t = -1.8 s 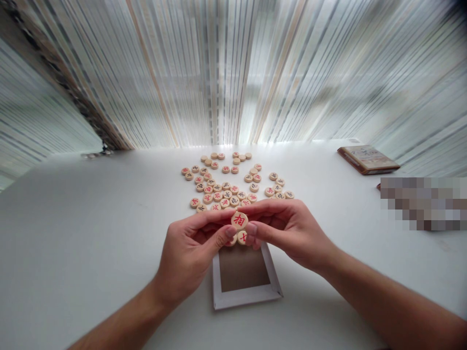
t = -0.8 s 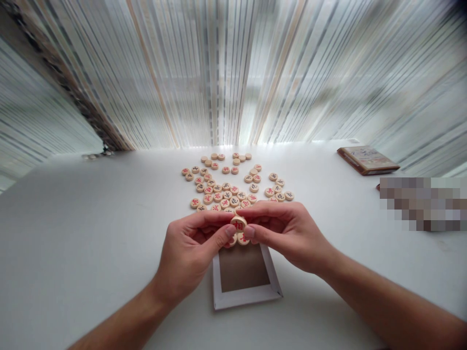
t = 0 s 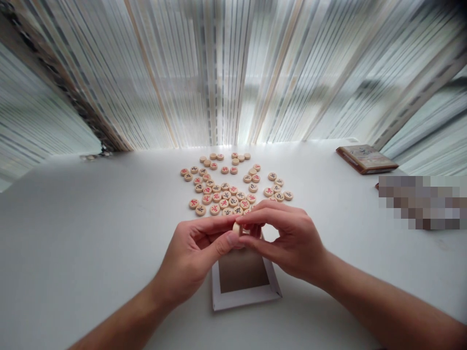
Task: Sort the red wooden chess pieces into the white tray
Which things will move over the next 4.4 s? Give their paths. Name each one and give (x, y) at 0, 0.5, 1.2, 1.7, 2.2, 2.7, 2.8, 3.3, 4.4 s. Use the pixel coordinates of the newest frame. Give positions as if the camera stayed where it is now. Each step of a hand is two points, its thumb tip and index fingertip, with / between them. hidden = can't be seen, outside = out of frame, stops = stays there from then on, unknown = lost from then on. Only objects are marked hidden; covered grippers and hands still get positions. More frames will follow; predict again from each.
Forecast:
left hand: (244, 232)/(248, 214) (240, 227)/(245, 214) (248, 237)/(246, 219) (246, 236)/(246, 219) (243, 241)/(250, 222) (242, 237)/(247, 218) (242, 238)/(247, 218) (242, 239)/(249, 221) (238, 241)/(248, 226)
right hand: (234, 242)/(235, 227) (235, 237)/(236, 227) (239, 233)/(236, 225) (239, 246)/(232, 222) (239, 238)/(242, 236) (239, 235)/(234, 229) (239, 241)/(236, 231) (242, 248)/(238, 230) (240, 250)/(235, 226)

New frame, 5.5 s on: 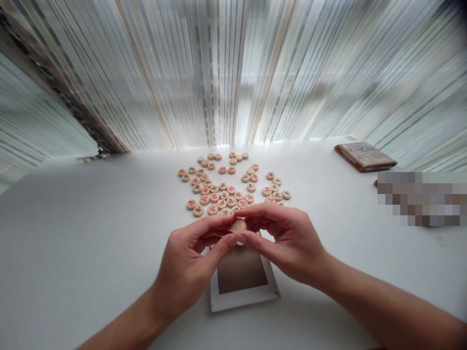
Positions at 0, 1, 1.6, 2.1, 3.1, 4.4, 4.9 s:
wooden chess piece with red 相: (239, 227) (238, 232) (221, 265) (218, 261) stops
left hand: (239, 236)/(240, 219) (232, 225)/(238, 220) (209, 209)/(218, 215) (212, 212)/(218, 223) (212, 210)/(217, 223) (212, 210)/(216, 221) (212, 211)/(218, 219)
right hand: (235, 239)/(231, 220) (238, 241)/(233, 230) (222, 273)/(222, 272) (220, 267)/(218, 270) (221, 264)/(215, 260) (226, 261)/(222, 258) (226, 261)/(221, 255)

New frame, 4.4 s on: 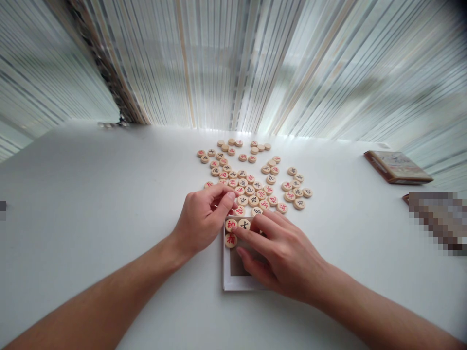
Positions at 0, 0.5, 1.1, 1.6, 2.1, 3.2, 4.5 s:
left hand: (234, 193)/(235, 205) (234, 193)/(236, 203) (234, 194)/(237, 202) (235, 192)/(237, 200) (212, 170)/(214, 175) (220, 183)/(218, 183) (215, 180)/(215, 179)
right hand: (243, 245)/(238, 241) (244, 244)/(237, 238) (257, 225)/(251, 228) (276, 198)/(273, 206) (327, 159)/(319, 172) (297, 171)/(290, 174) (284, 188)/(272, 189)

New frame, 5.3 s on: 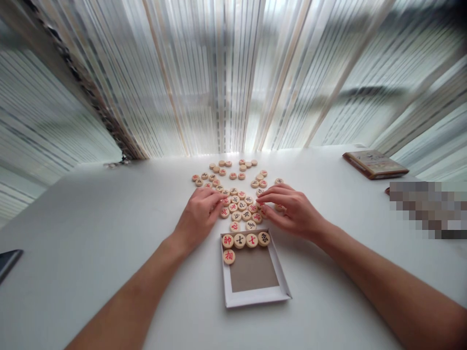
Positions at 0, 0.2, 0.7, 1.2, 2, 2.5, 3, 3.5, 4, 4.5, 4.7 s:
wooden chess piece with red 相: (225, 202) (226, 202) (225, 204) (230, 204) (248, 217) (251, 221) (250, 223) (250, 225) stops
left hand: (223, 202)/(228, 200) (225, 205)/(232, 203) (227, 206)/(229, 207) (232, 209)/(235, 202) (259, 225)/(241, 212) (258, 233)/(246, 216) (257, 236)/(248, 218) (256, 239)/(249, 218) (252, 236)/(248, 218) (251, 232)/(254, 222) (252, 229)/(255, 225)
right hand: (263, 207)/(257, 207) (262, 206)/(257, 207) (262, 208)/(256, 209) (261, 209)/(255, 210) (250, 222)/(246, 224) (251, 226)/(250, 218) (252, 226)/(250, 219) (252, 228)/(251, 221) (255, 228)/(251, 221) (251, 235)/(252, 226) (249, 238)/(252, 227)

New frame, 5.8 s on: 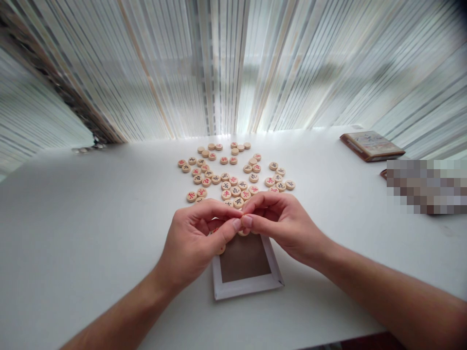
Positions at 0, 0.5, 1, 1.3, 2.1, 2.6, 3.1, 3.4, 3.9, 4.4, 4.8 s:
wooden chess piece with red 相: (242, 220) (240, 220) (240, 218) (242, 217) (240, 214) (239, 215) (246, 222) (245, 225) (245, 222) (251, 228) (243, 220)
left hand: (244, 221)/(246, 219) (249, 229)/(244, 220) (247, 225)/(244, 214) (243, 217)/(244, 206) (244, 227)/(243, 205) (248, 234)/(239, 207) (243, 230)/(254, 215) (248, 234)/(257, 219) (244, 234)/(254, 214) (246, 238)/(259, 221) (243, 233)/(250, 211)
right hand: (237, 232)/(245, 220) (237, 231)/(242, 220) (239, 228)/(240, 215) (243, 215)/(237, 207) (242, 228)/(234, 202) (242, 232)/(229, 202) (245, 246)/(235, 222) (243, 236)/(238, 227) (246, 242)/(239, 225) (247, 257)/(249, 234) (244, 235)/(229, 220)

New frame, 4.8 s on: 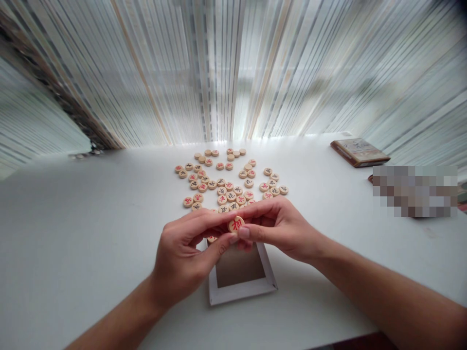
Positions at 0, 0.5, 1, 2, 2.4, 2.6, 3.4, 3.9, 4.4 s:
left hand: (237, 238)/(243, 216) (229, 227)/(236, 216) (225, 224)/(233, 215) (241, 230)/(234, 211) (235, 231)/(234, 212) (235, 228)/(235, 218) (241, 237)/(245, 216) (242, 243)/(249, 223) (234, 224)/(239, 224)
right hand: (237, 239)/(223, 225) (235, 237)/(231, 214) (235, 235)/(232, 213) (239, 220)/(232, 214) (235, 233)/(228, 211) (234, 226)/(235, 227) (231, 236)/(242, 232) (232, 239)/(247, 235) (230, 259)/(237, 231)

